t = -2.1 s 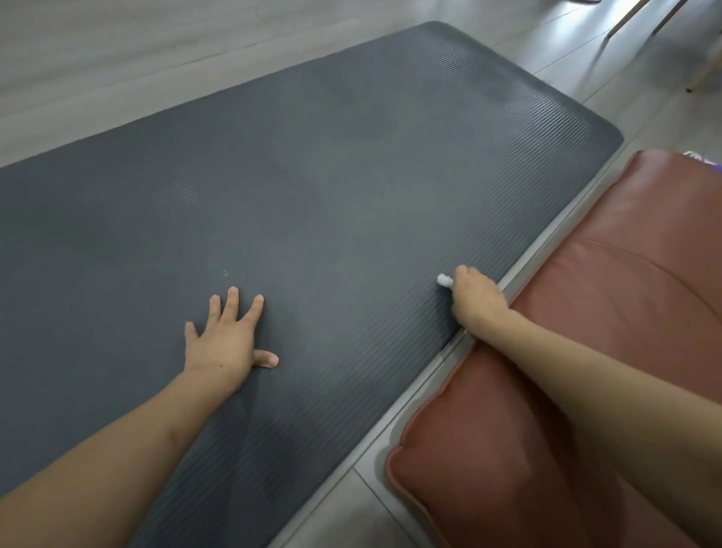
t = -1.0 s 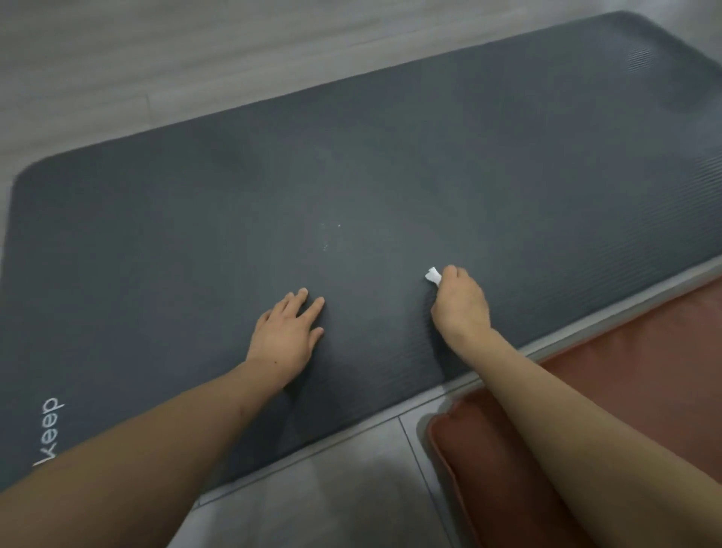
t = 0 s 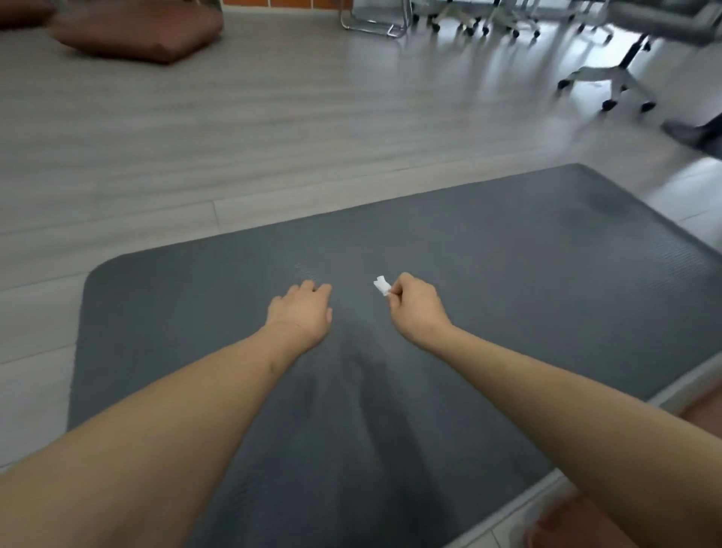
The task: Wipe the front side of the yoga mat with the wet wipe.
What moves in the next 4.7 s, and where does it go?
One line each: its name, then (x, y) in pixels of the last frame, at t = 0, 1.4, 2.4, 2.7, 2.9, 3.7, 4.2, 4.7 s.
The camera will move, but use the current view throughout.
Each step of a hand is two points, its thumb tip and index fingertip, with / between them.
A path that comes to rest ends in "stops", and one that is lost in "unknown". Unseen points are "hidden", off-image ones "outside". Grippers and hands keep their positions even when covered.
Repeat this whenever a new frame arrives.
white wet wipe: (384, 286) (338, 216) (279, 229) (348, 202) (278, 226) (318, 214) (302, 226) (295, 236)
left hand: (327, 306)/(325, 290) (265, 260)/(264, 244) (267, 269)/(265, 255) stops
right hand: (396, 291)/(399, 299) (344, 220)/(344, 221) (297, 235)/(293, 234) (353, 210)/(353, 209) (296, 234)/(291, 232) (326, 221)/(325, 220) (312, 236)/(307, 233) (311, 250)/(305, 247)

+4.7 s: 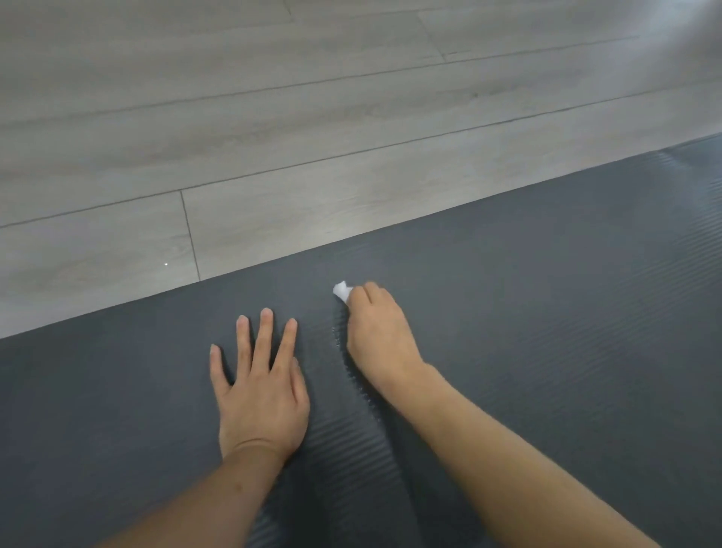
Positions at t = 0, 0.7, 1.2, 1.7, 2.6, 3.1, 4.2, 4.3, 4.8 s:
white wet wipe: (343, 292) (486, 256) (482, 260) (489, 268) (495, 273) (428, 228) (325, 304) (397, 278) (421, 321)
right hand: (372, 322)/(362, 315) (509, 267)/(505, 271) (501, 273)/(500, 279) (505, 287)/(501, 287) (512, 287)/(510, 292) (442, 243)/(438, 237) (354, 319)/(346, 317) (426, 293)/(422, 295) (450, 334)/(444, 339)

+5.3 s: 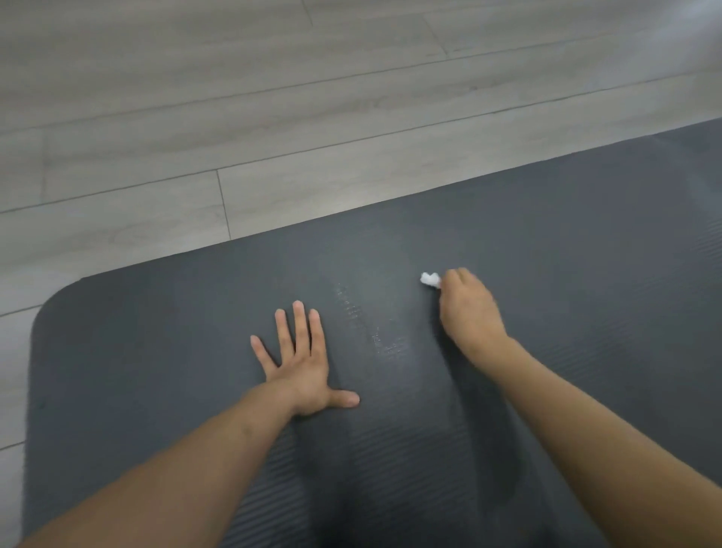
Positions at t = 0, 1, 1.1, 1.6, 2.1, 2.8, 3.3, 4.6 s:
white wet wipe: (432, 280) (459, 292) (520, 275) (510, 298) (512, 286) (379, 357) (380, 375) (515, 342)
left hand: (362, 397)/(306, 311) (358, 392)/(313, 314) (358, 389)/(315, 312) (368, 415)/(336, 348) (366, 408)/(337, 348) (366, 409)/(337, 348) (366, 448)/(340, 362) (366, 442)/(342, 364)
right hand: (456, 292)/(452, 296) (480, 304)/(474, 303) (539, 294)/(536, 290) (532, 319)/(530, 308) (534, 305)/(529, 298) (403, 379)/(393, 368) (405, 400)/(396, 396) (526, 369)/(523, 356)

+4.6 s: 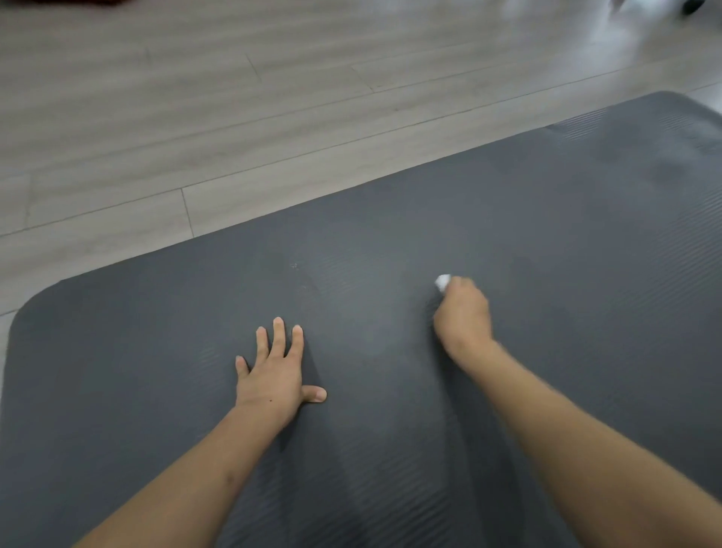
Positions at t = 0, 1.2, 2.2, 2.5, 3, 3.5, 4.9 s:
white wet wipe: (443, 284) (387, 367) (390, 415) (533, 319) (560, 329) (541, 351) (455, 456)
left hand: (323, 388)/(295, 322) (340, 419)/(311, 345) (377, 428)/(351, 359) (376, 437)/(353, 362) (377, 435)/(355, 362) (381, 477)/(378, 408) (406, 477)/(397, 390)
right hand: (455, 304)/(453, 295) (410, 387)/(403, 387) (412, 456)/(407, 445) (550, 339)/(548, 333) (576, 351)/(573, 346) (564, 373)/(560, 371) (481, 477)/(480, 478)

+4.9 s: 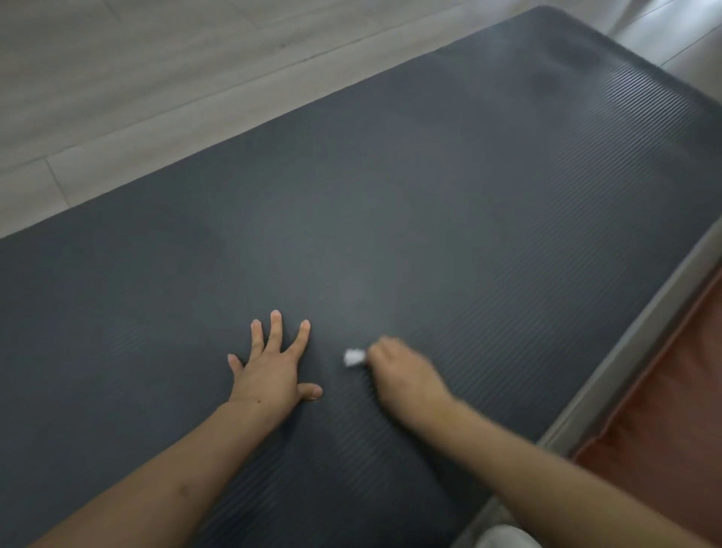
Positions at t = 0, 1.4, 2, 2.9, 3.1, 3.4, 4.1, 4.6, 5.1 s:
white wet wipe: (357, 357) (402, 365) (385, 391) (395, 399) (453, 347) (409, 415) (490, 379) (494, 407) (467, 428)
left hand: (320, 386)/(305, 316) (348, 389)/(339, 329) (351, 383)/(340, 326) (355, 390)/(340, 330) (350, 384)/(342, 337) (354, 403)/(346, 366) (377, 438)/(362, 394) (377, 438)/(364, 389) (375, 435)/(364, 387)
right hand: (379, 368)/(378, 369) (414, 383)/(413, 378) (403, 419)/(400, 418) (409, 415)/(409, 426) (479, 360)/(477, 363) (431, 442)/(429, 441) (516, 390)/(510, 387) (520, 411)/(514, 404) (491, 442)/(486, 441)

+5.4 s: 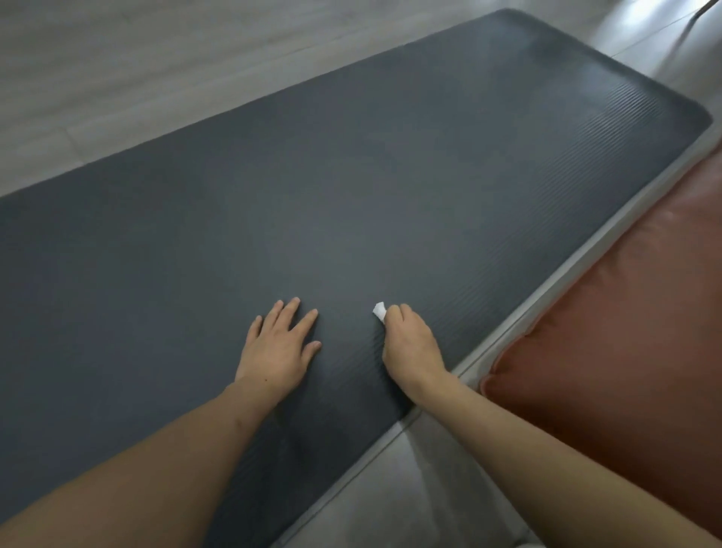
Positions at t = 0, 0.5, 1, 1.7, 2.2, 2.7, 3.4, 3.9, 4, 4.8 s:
white wet wipe: (380, 311) (316, 279) (248, 228) (180, 179) (126, 152) (130, 157) (160, 128) (156, 124) (75, 165) (180, 130)
left hand: (317, 335)/(312, 304) (268, 320)/(266, 295) (161, 257)/(168, 248) (61, 229)/(62, 219) (45, 221)/(40, 201) (37, 214)/(38, 201) (46, 221)/(43, 208) (51, 226)/(47, 214) (50, 227)/(47, 215) (43, 217)/(40, 204)
right hand: (397, 334)/(389, 330) (338, 293)/(329, 293) (264, 226)/(264, 236) (195, 182)/(193, 186) (136, 155)/(145, 159) (141, 161)/(144, 161) (167, 133)/(171, 136) (162, 130)/(165, 132) (94, 171)/(93, 173) (192, 132)/(197, 135)

